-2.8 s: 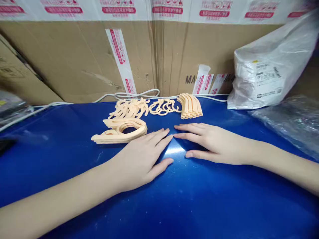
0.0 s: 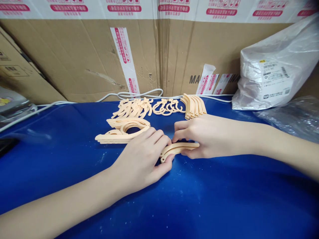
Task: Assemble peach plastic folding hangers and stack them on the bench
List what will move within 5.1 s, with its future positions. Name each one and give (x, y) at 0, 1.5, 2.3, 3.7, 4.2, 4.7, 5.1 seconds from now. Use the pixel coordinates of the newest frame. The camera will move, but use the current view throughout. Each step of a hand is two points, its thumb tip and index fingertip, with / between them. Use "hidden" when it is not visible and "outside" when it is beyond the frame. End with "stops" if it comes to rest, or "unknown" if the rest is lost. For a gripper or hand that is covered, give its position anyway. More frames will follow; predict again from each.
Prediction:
peach curved hanger arm: (180, 148) (197, 168) (198, 169) (195, 166) stops
peach curved hanger arm: (179, 144) (192, 160) (195, 161) (191, 157) stops
peach hanger hook: hidden (156, 114) (162, 136) stops
peach hanger end clip: hidden hidden hidden hidden hidden (164, 99) (175, 109)
left hand: (172, 154)/(168, 152) (175, 163)/(168, 163) (180, 166)/(174, 161) (139, 108)/(128, 108) (143, 101)/(128, 104) (167, 90)/(158, 96) (181, 98)/(167, 107)
right hand: (184, 152)/(179, 149) (163, 121)/(164, 121) (174, 149)/(175, 151) (177, 145)/(175, 145) (176, 142)/(175, 144) (188, 105)/(183, 83) (187, 99)/(184, 100)

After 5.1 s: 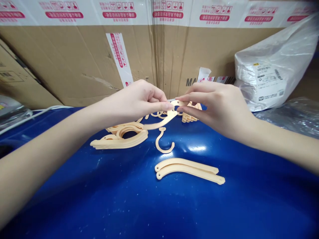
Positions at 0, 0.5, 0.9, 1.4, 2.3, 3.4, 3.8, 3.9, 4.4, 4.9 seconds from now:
peach hanger end clip: (168, 116) (193, 131) (192, 133) (193, 134) (193, 135) (194, 133) stops
peach hanger end clip: hidden hidden hidden (127, 101) (181, 138) (193, 137) stops
left hand: (174, 105)/(160, 114) (131, 115)/(114, 113) (127, 115)/(111, 117) (130, 106)/(117, 109) (175, 139)/(170, 139) (181, 144)/(182, 142) (180, 144)/(183, 140) (181, 145)/(183, 140) (181, 145)/(184, 142) (173, 136)/(173, 137)
right hand: (180, 106)/(178, 106) (203, 127)/(202, 127) (201, 131)/(200, 129) (203, 134)/(203, 132) (209, 133)/(204, 133) (205, 134)/(203, 132) (205, 132)/(201, 131) (205, 132)/(201, 131) (206, 133)/(201, 132) (207, 132)/(203, 129)

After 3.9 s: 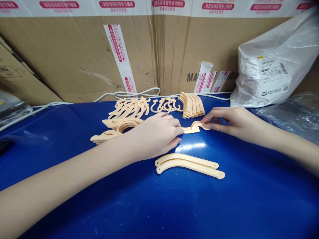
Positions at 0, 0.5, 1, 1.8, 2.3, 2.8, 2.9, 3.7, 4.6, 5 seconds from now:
peach curved hanger arm: (190, 167) (190, 167) (190, 167) (190, 167) (190, 167) (190, 167) (190, 167) (192, 170) (155, 165) (155, 140)
peach hanger hook: (157, 137) (157, 137) (157, 137) (162, 135) (172, 134) (175, 128) (176, 127) (185, 123) (187, 124) (185, 126)
left hand: (180, 139)/(183, 135) (180, 139)/(183, 137) (172, 130)/(172, 131) (170, 147)/(165, 145) (172, 156)/(174, 155) (163, 146)/(160, 145) (161, 144)/(161, 143) (168, 172)/(159, 171) (159, 130)/(160, 141) (163, 138)/(152, 154)
right hand: (204, 126)/(201, 126) (206, 127)/(201, 126) (207, 126)/(203, 123) (206, 129)/(199, 128) (174, 114)/(168, 128) (185, 130)/(186, 134) (185, 133)/(188, 137) (186, 135)/(183, 135) (185, 139)/(185, 139) (183, 138)/(181, 138)

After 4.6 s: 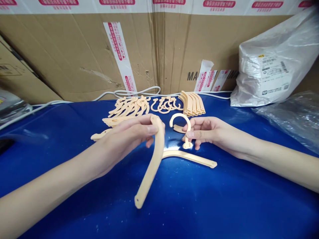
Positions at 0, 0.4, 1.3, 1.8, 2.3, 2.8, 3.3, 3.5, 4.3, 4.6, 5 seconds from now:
peach curved hanger arm: (155, 163) (155, 138) (158, 150) (158, 151) (158, 152) (156, 153) (154, 153) (154, 154) (150, 152) (149, 156) (145, 160)
peach curved hanger arm: (186, 155) (186, 155) (186, 155) (186, 155) (186, 155) (186, 155) (186, 155) (186, 155) (186, 155) (185, 160) (187, 149)
peach hanger hook: (188, 122) (185, 124) (190, 120) (190, 119) (187, 121) (187, 124) (187, 124) (187, 125) (190, 126) (178, 119) (166, 115)
left hand: (160, 127)/(161, 137) (164, 135)/(153, 151) (175, 150)/(166, 155) (174, 151)/(166, 158) (175, 154)/(167, 158) (173, 155)/(164, 159) (174, 157)/(164, 158) (173, 158)/(168, 158) (171, 153)/(167, 157) (174, 145)/(173, 150) (168, 137)/(164, 146)
right hand: (185, 136)/(186, 136) (183, 135)/(182, 135) (187, 133)/(186, 128) (187, 133)/(185, 126) (184, 134)/(183, 129) (182, 135)/(183, 130) (181, 136)/(184, 131) (181, 137)/(182, 130) (180, 144)/(182, 138) (180, 165)/(180, 158) (182, 151)/(176, 150)

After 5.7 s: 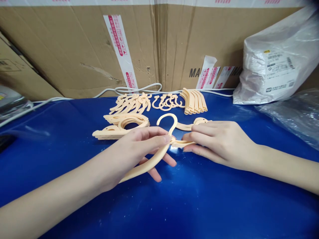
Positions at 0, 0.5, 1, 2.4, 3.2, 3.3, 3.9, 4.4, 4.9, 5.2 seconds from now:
peach curved hanger arm: (147, 166) (148, 166) (150, 164) (143, 155) (214, 143) (215, 142) (208, 149) (205, 154) (201, 155) (200, 140)
peach curved hanger arm: (197, 142) (197, 149) (197, 150) (190, 121) (210, 108) (210, 108) (201, 121) (202, 122) (198, 123) (200, 113)
peach hanger hook: (175, 121) (176, 117) (176, 118) (180, 121) (190, 124) (190, 125) (196, 127) (195, 127) (192, 133) (194, 121)
peach hanger end clip: (194, 124) (194, 124) (194, 124) hidden (199, 122) (198, 123) (156, 146) hidden hidden hidden
peach hanger end clip: (193, 127) (193, 127) (193, 127) hidden (199, 126) (197, 127) (157, 153) (163, 147) (163, 145) (166, 141)
left hand: (176, 136)/(175, 143) (177, 139)/(172, 147) (175, 139)/(170, 144) (185, 158)/(170, 159) (203, 160)/(196, 128) (200, 164)/(194, 130) (165, 205)/(159, 157) (165, 149)/(163, 149) (166, 147)/(161, 155) (160, 143)/(163, 149)
right hand: (187, 149)/(187, 144) (187, 153)/(190, 150) (187, 153)/(188, 152) (192, 143)/(186, 134) (217, 111)/(209, 117) (217, 111)/(209, 116) (201, 122)/(196, 124) (200, 158)/(202, 164) (194, 158)/(192, 158) (191, 145)/(185, 138)

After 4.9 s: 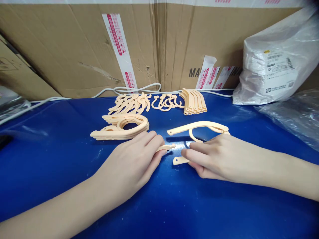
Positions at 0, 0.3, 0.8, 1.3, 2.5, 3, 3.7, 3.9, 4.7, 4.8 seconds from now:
peach curved hanger arm: (200, 157) (199, 142) (200, 145) (199, 148) (197, 154) (198, 171) (193, 166) (195, 176) (186, 162) (188, 164)
peach curved hanger arm: (198, 124) (200, 115) (200, 113) (198, 118) (199, 122) (201, 109) (180, 126) (177, 123) (190, 109) (189, 110)
peach hanger hook: (191, 134) (194, 123) (194, 122) (191, 126) (192, 123) (191, 113) (176, 136) (171, 130) (184, 114) (182, 114)
peach hanger end clip: (162, 147) (165, 143) (169, 144) (166, 149) (162, 152) hidden hidden hidden (175, 148) (176, 153)
left hand: (165, 149)/(160, 157) (159, 146)/(162, 152) (171, 144)/(174, 148) (173, 155)/(161, 152) (178, 169)/(157, 162) (181, 187)/(165, 180) (173, 185)/(163, 182) (168, 205)/(163, 200) (157, 159)/(169, 158) (162, 172)/(172, 166)
right hand: (193, 160)/(191, 160) (190, 147)/(185, 140) (189, 151)/(187, 145) (188, 154)/(185, 149) (186, 162)/(183, 161) (189, 185)/(180, 169) (195, 132)/(188, 134) (195, 134)/(182, 132) (199, 124)/(190, 116) (198, 127)/(189, 119)

